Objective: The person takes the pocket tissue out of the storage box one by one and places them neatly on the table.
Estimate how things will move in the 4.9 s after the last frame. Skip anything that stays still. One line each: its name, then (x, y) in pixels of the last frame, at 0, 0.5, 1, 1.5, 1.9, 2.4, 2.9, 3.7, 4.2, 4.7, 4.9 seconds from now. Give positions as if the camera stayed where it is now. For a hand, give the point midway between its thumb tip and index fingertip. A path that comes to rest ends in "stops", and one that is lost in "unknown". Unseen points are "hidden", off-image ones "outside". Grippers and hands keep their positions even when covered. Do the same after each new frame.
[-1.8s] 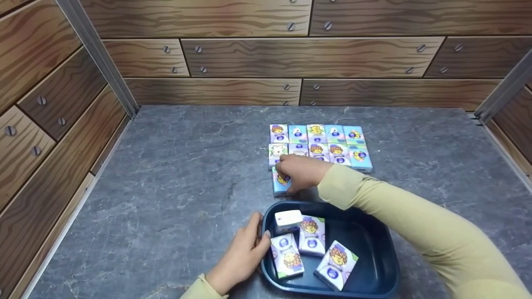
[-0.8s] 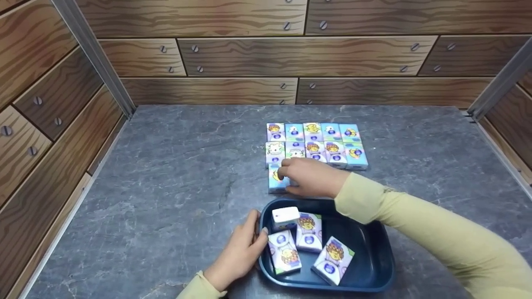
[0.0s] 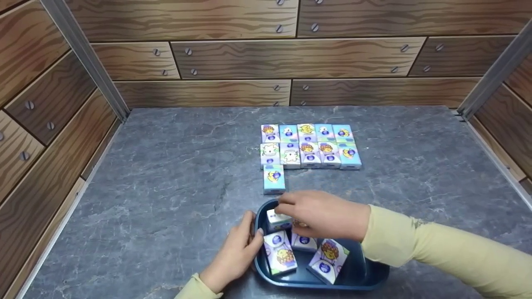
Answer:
blue pocket tissue pack with white side: (279, 218) (279, 222) (280, 225) (292, 183) (314, 168) (318, 189) (316, 189) (294, 180) stops
right hand: (290, 223) (283, 223) (286, 224) (303, 186) (318, 171) (326, 195) (321, 195) (300, 185) (298, 185) (302, 181) (307, 189)

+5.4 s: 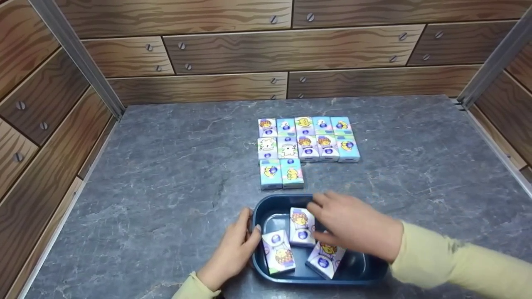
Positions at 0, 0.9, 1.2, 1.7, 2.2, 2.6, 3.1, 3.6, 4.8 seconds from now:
purple cartoon pocket tissue pack: (326, 256) (328, 254) (324, 236) (334, 170) (338, 176) (337, 176) (316, 174) (313, 171) (312, 171)
right hand: (317, 227) (324, 255) (324, 238) (332, 175) (340, 181) (342, 186) (323, 181) (319, 179) (298, 184)

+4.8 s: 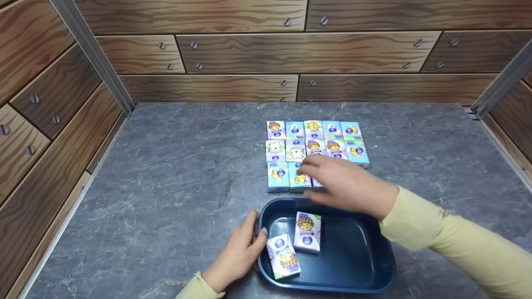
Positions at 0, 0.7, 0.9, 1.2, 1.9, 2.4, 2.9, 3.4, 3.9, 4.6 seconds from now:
purple cartoon pocket tissue pack: (283, 257) (283, 257) (283, 258) (284, 258) (309, 208) (352, 170) (354, 182) (342, 177) stops
right hand: (307, 189) (292, 261) (286, 265) (287, 263) (314, 215) (354, 177) (357, 189) (347, 184) stops

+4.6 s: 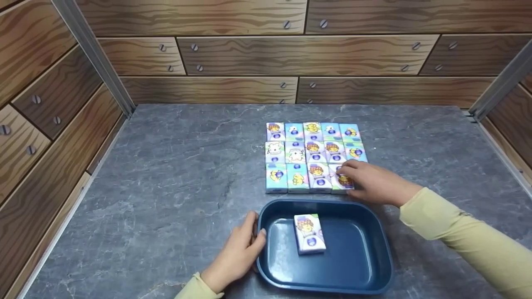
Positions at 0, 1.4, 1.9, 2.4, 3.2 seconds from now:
purple cartoon pocket tissue pack: (309, 233) (309, 237) (313, 235) (354, 178) (365, 183)
right hand: (346, 186) (310, 241) (314, 235) (355, 185) (366, 190)

